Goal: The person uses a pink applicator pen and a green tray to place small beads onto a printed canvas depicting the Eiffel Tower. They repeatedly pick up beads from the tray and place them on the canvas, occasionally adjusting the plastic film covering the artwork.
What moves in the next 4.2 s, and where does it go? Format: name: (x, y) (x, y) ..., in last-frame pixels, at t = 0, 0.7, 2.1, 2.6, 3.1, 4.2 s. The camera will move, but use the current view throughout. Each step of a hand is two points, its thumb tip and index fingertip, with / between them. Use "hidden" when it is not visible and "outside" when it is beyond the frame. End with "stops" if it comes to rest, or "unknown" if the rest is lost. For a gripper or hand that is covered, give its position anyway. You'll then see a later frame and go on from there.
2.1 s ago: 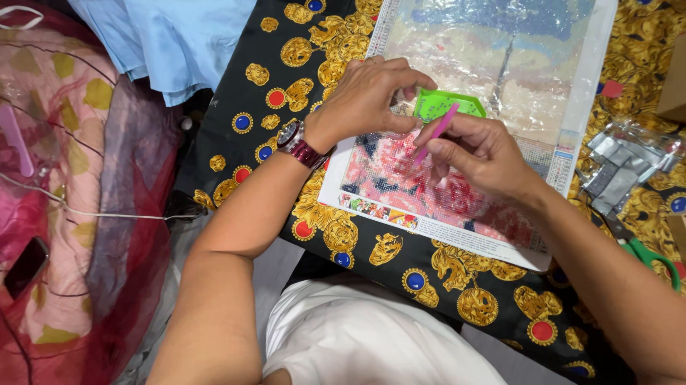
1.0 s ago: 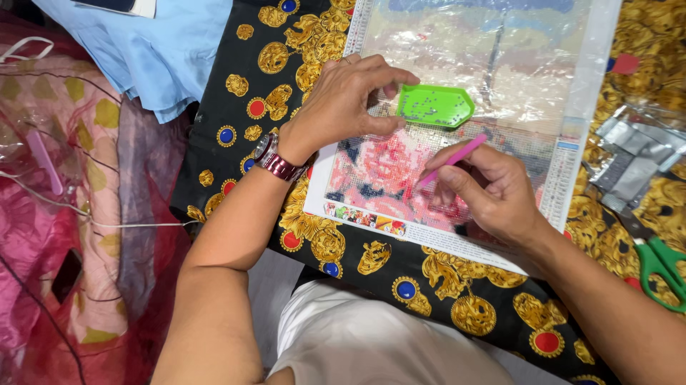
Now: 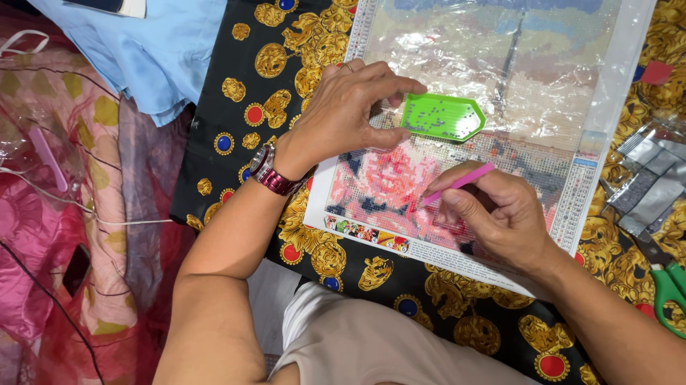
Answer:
pink applicator pen: (457, 184) (452, 186) (423, 197) stops
right hand: (448, 196)/(435, 191) (445, 194)/(433, 191) (418, 205)/(403, 200) (419, 203)/(404, 200) (417, 198)/(406, 197) (414, 200)/(403, 197)

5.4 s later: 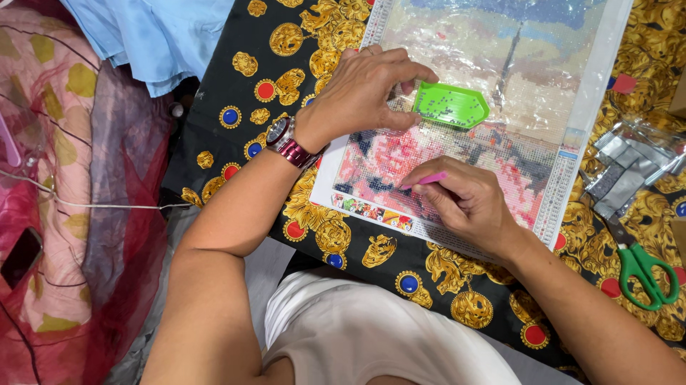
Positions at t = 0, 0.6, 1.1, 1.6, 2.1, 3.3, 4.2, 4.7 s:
pink applicator pen: (424, 181) (425, 180) (508, 121) (500, 115) (487, 122) (463, 88) (465, 88) (484, 80)
right hand: (420, 187)/(409, 184) (420, 188)/(409, 183) (496, 132)/(485, 121) (485, 126)/(477, 113) (469, 132)/(463, 121) (450, 99)/(442, 89) (452, 100)/(445, 91) (470, 92)/(461, 84)

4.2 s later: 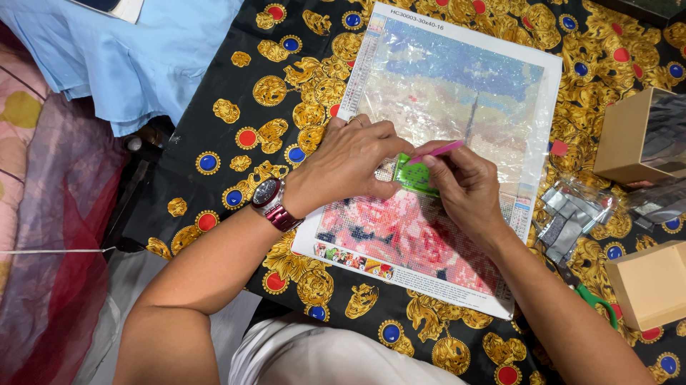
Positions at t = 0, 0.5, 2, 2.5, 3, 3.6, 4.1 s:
pink applicator pen: (436, 152) (452, 147) (438, 249) (436, 247) (439, 247) (425, 252) (421, 254)
right hand: (425, 162)/(419, 154) (441, 156)/(433, 148) (430, 258)/(425, 251) (428, 257)/(420, 249) (431, 257)/(425, 249) (422, 262)/(415, 250) (419, 262)/(413, 252)

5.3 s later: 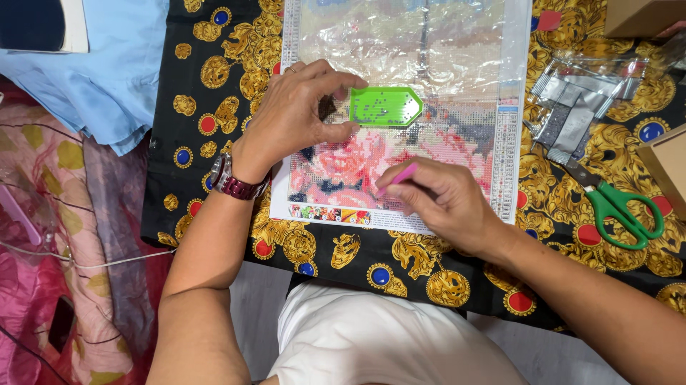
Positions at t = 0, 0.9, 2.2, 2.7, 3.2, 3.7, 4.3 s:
pink applicator pen: (398, 179) (486, 100) (456, 30) outside outside (524, 23) outside
green bead tray: (386, 107) (387, 101) (384, 82) (429, 45) (477, 31) (467, 75) (482, 51)
clear plastic cover film: (402, 49) (402, 49) (402, 49) (385, 28) (390, 36) (395, 44) (402, 46)
left hand: (352, 128)/(359, 85) (353, 124)/(359, 81) (342, 114)/(346, 63) (372, 117)/(358, 32) (371, 161)/(377, 83) (346, 79)/(360, 36) (387, 107)/(400, 48)
right hand: (393, 191)/(383, 189) (479, 106)/(464, 109) (422, 65)/(427, 52) (446, 30)/(454, 29) (498, 20)/(505, 24) (487, 59)/(495, 61) (499, 32)/(505, 30)

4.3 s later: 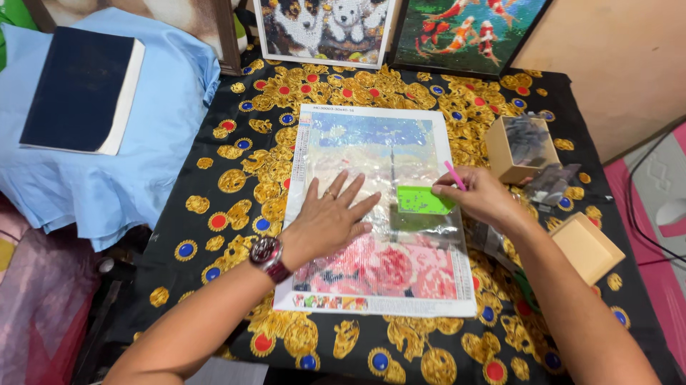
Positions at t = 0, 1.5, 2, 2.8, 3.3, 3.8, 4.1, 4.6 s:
pink applicator pen: (456, 176) (456, 176) (495, 159) (485, 167) (442, 189) (430, 193) stops
green bead tray: (424, 200) (422, 194) (454, 178) (448, 189) (410, 209) (401, 211) stops
clear plastic cover film: (375, 192) (375, 188) (375, 193) (391, 244) (378, 246) (375, 240) (371, 228) (374, 229)
left hand: (372, 227)/(378, 193) (355, 190)/(354, 171) (340, 193)/(347, 193) (342, 254)/(344, 254) (329, 283)/(339, 285) (338, 292)/(344, 291) (341, 244)/(347, 231) (334, 235)/(344, 192)
right hand: (434, 191)/(434, 191) (436, 184)/(436, 185) (467, 167)/(463, 167) (462, 177)/(458, 178) (423, 198)/(422, 201) (416, 200)/(416, 200) stops

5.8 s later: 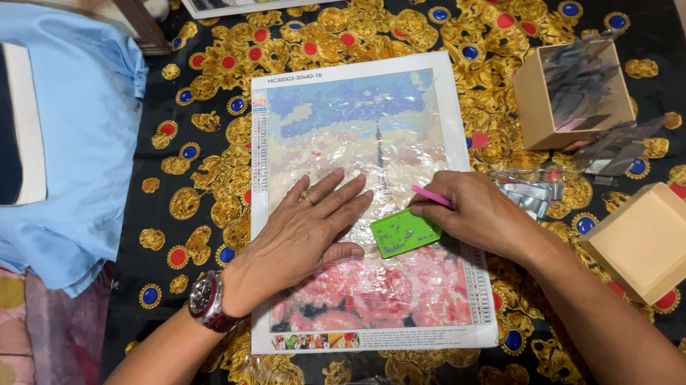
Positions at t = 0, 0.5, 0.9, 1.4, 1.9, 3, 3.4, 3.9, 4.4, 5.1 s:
pink applicator pen: (433, 197) (431, 195) (427, 193) (451, 180) (589, 147) (541, 180) (545, 182) (552, 185) (557, 187) (582, 185)
green bead tray: (405, 232) (407, 234) (405, 232) (412, 226) (423, 232) (434, 234) (440, 239) (441, 240) (422, 227) (428, 224)
clear bag of silver bead packets: (527, 195) (527, 195) (527, 195) (527, 195) (525, 211) (523, 217) (523, 217) (526, 220) (530, 223) (530, 226)
left hand: (359, 252)/(366, 196) (361, 233)/(366, 188) (365, 193)/(361, 139) (386, 249)/(388, 198) (409, 259)/(415, 209) (425, 286)/(435, 214) (444, 296)/(458, 241) (444, 309)/(442, 270) (427, 293)/(411, 260) (423, 282)/(407, 249)
right hand: (416, 212)/(424, 207) (419, 214)/(420, 203) (418, 213)/(420, 203) (438, 203)/(440, 195) (552, 175)/(550, 162) (510, 211)/(521, 183) (512, 215)/(528, 194) (519, 217)/(536, 198) (523, 215)/(536, 195) (537, 209)/(542, 196)

